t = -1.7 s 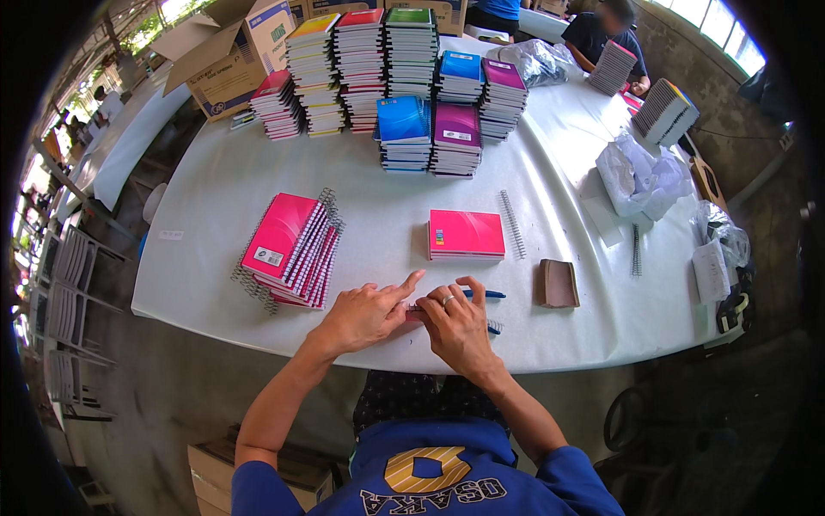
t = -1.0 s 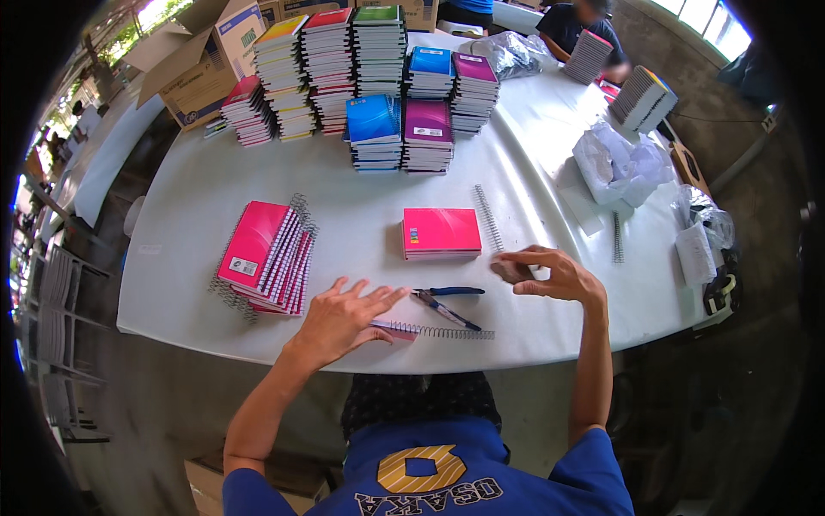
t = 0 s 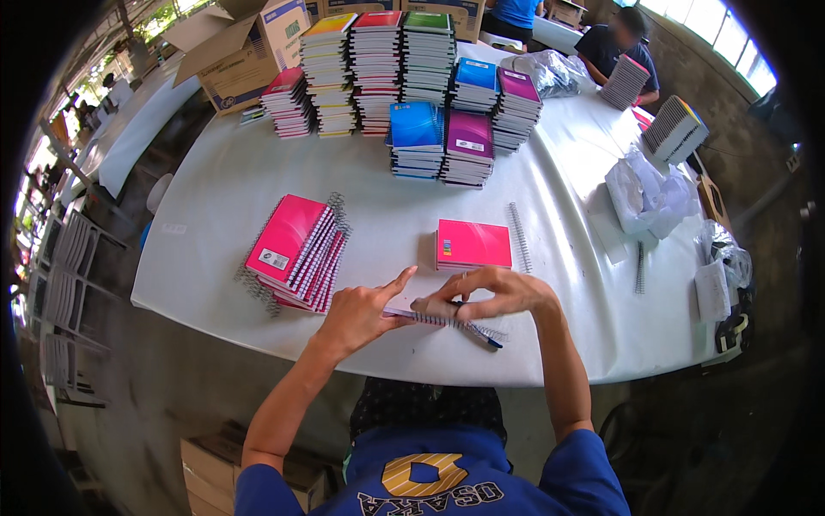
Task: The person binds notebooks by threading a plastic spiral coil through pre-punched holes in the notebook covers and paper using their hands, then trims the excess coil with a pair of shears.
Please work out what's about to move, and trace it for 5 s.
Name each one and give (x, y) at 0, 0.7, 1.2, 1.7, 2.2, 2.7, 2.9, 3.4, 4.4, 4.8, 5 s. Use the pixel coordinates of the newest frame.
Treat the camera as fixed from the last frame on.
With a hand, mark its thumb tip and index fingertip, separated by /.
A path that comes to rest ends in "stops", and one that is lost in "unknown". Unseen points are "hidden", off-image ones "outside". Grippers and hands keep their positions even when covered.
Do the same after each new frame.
pink notebook: (410, 317) (415, 308) (425, 310) (429, 311) (431, 314) (403, 317) (425, 315) (409, 283) (314, 228) (290, 234) (283, 237)
brown curved pad: (438, 308) (428, 296) (437, 286) (433, 289) (575, 288) stops
blue-handled cutting pliers: (478, 329) (478, 329) (478, 329) (478, 329) (478, 329) (478, 329) (478, 329) (442, 343) (461, 319) stops
spiral coil: (445, 322) (447, 315) (447, 311) (442, 307) (431, 303) (436, 313) (429, 302) (417, 290) (302, 213) (312, 243) (304, 246)
left hand: (412, 326)/(415, 265) (413, 312)/(397, 247) (411, 310)/(404, 258) (410, 310)/(406, 258) (404, 314)/(415, 284) (388, 314)/(404, 286) (403, 312)/(408, 282) (407, 316)/(400, 279) (257, 228)/(280, 177) (288, 226)/(287, 197) (280, 223)/(274, 182)
right hand: (450, 317)/(430, 300) (440, 302)/(427, 284) (441, 303)/(433, 284) (443, 304)/(433, 283) (563, 292)/(574, 269) (412, 313)/(403, 298) (485, 294)/(475, 274) (439, 358)/(435, 327) (334, 264)/(337, 213) (400, 234)/(389, 218) (489, 225)/(499, 220)

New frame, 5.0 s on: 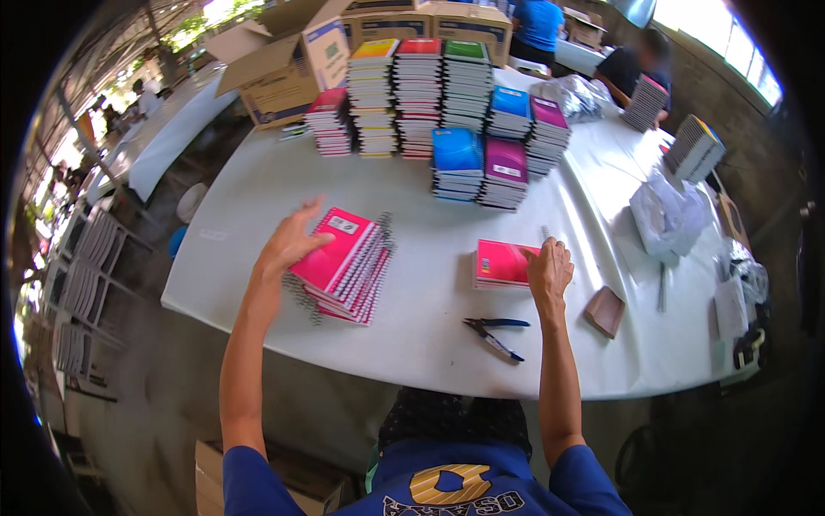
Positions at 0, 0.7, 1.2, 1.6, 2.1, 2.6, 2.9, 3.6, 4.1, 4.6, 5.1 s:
pink notebook: (508, 262) (452, 335) (443, 331) stops
blue-handled cutting pliers: (495, 334) (495, 334) (495, 334) (495, 334) (495, 334) (495, 334) (495, 334) (495, 334) (493, 330) (566, 332) (495, 345)
spiral coil: (547, 236) (547, 236) (547, 236) (556, 243) (542, 326) (538, 329) (541, 330) (548, 329) (518, 337) (524, 326) (523, 316)
left hand: (330, 235)/(325, 196) (440, 335)/(401, 275) (473, 333)/(483, 300) (483, 339)/(484, 305) (481, 342)/(485, 301) (476, 339)/(491, 306) (477, 340)/(490, 314) (475, 336)/(487, 311) (477, 340)/(479, 314) (479, 340)/(479, 307) (469, 328)/(478, 298)
right hand: (526, 247)/(535, 243) (464, 340)/(470, 327) (518, 293)/(513, 284) (543, 251)/(542, 242) (500, 336)/(495, 321) (498, 341)/(498, 325) (496, 337)/(495, 324) (496, 337)/(490, 324) (498, 344)/(499, 320) (542, 346)/(560, 330) (480, 356)/(499, 339)

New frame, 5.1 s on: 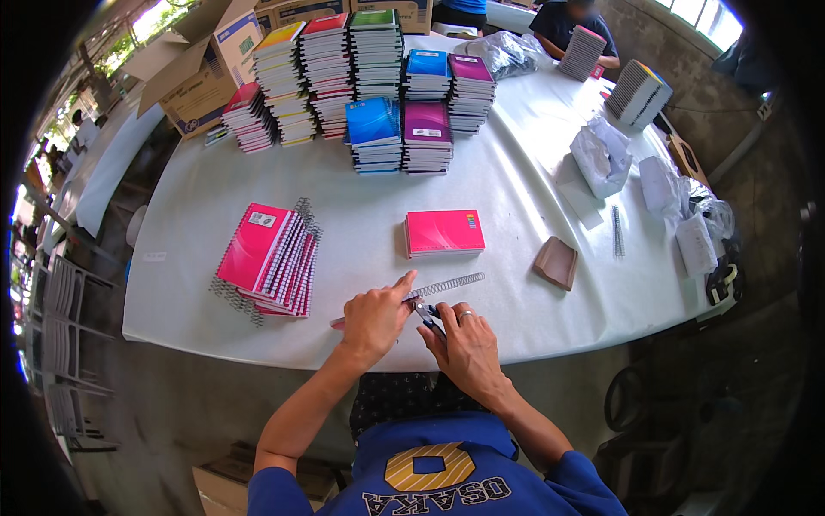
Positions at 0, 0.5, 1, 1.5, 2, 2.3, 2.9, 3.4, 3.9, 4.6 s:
pink notebook: (376, 312) (377, 313) (377, 316) (393, 329) (395, 319) (391, 316) (388, 309) (387, 312) (391, 312) (383, 283)
brown curved pad: (556, 262) (556, 262) (556, 262) (558, 261) (428, 301) (417, 296) (417, 295) (396, 293) (387, 286) (525, 244)
blue-handled cutting pliers: (431, 319) (488, 285) (500, 310) (500, 310) (500, 310) (500, 310) (500, 310) (500, 310) (500, 310) (487, 304)
spiral coil: (446, 285) (446, 293) (444, 313) (463, 340) (454, 325) (442, 315) (434, 310) (414, 314) (404, 309) (390, 279)
left hand: (410, 303)/(413, 269) (418, 317)/(418, 276) (411, 323)/(419, 285) (412, 348)/(427, 309) (393, 326)/(393, 269) (394, 322)/(393, 272) (390, 312)/(347, 244) (390, 315)/(349, 255) (387, 311)/(355, 257) (393, 301)/(375, 265)
right hand: (424, 330)/(441, 309) (475, 297)/(492, 292) (435, 316)/(428, 305) (544, 294)/(541, 255) (434, 309)/(414, 297) (434, 300)/(420, 289) (440, 302)/(413, 289) (419, 296)/(406, 285) (409, 297)/(395, 283) (480, 324)/(477, 295)

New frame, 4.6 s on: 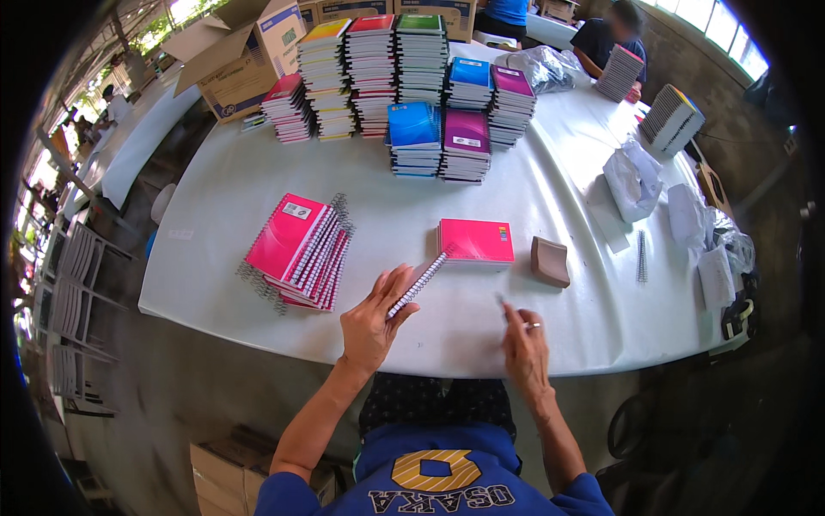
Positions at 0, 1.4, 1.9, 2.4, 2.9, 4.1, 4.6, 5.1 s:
pink notebook: (412, 286) (293, 234) stops
pink notebook: (476, 240) (479, 235) (423, 251) (411, 318) (402, 320) (409, 319) stops
blue-handled cutting pliers: (509, 316) (487, 319) stops
spiral coil: (642, 257) (642, 257) (642, 257) (642, 257) (642, 257) (569, 242) (496, 310) (509, 311)
left hand: (418, 305)/(405, 267) (388, 306)/(393, 249) (433, 267)/(434, 227) (404, 334)/(361, 259) (443, 325)/(451, 285) (445, 321)/(443, 275) (434, 320)/(453, 276) (450, 328)/(465, 284)
right hand: (500, 336)/(500, 307) (499, 238)/(517, 235) (465, 251)/(478, 223) (429, 323)/(434, 313) (563, 243)/(573, 227) (563, 250)/(559, 238) (478, 317)/(470, 302) (469, 322)/(468, 310)

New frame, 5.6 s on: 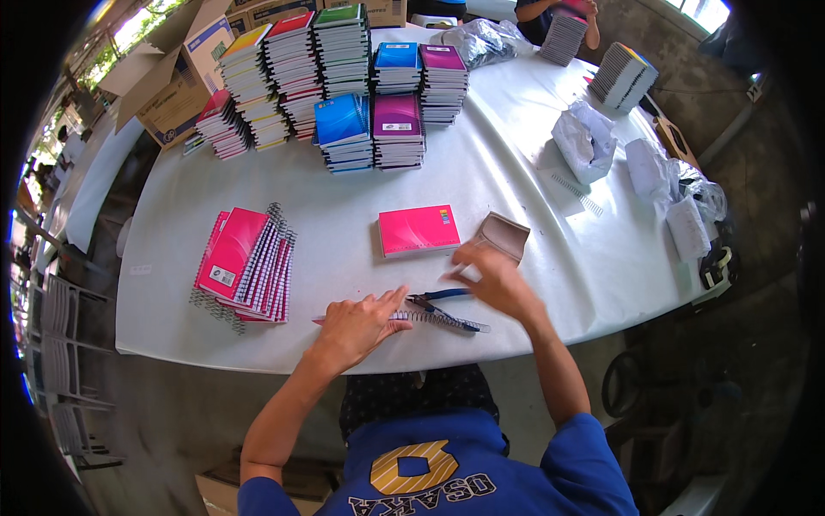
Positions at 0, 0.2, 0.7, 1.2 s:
brown curved pad: (503, 239) (499, 232) (408, 285) (408, 274)
spiral coil: (438, 320) (443, 316) (431, 301) (418, 291)
left hand: (404, 330)/(402, 286) (409, 339)/(421, 289) (371, 318)/(371, 266) (370, 314)/(372, 269)
right hand: (451, 280)/(456, 257) (480, 250)/(506, 227) (425, 287)/(413, 281) (445, 262)/(421, 271)

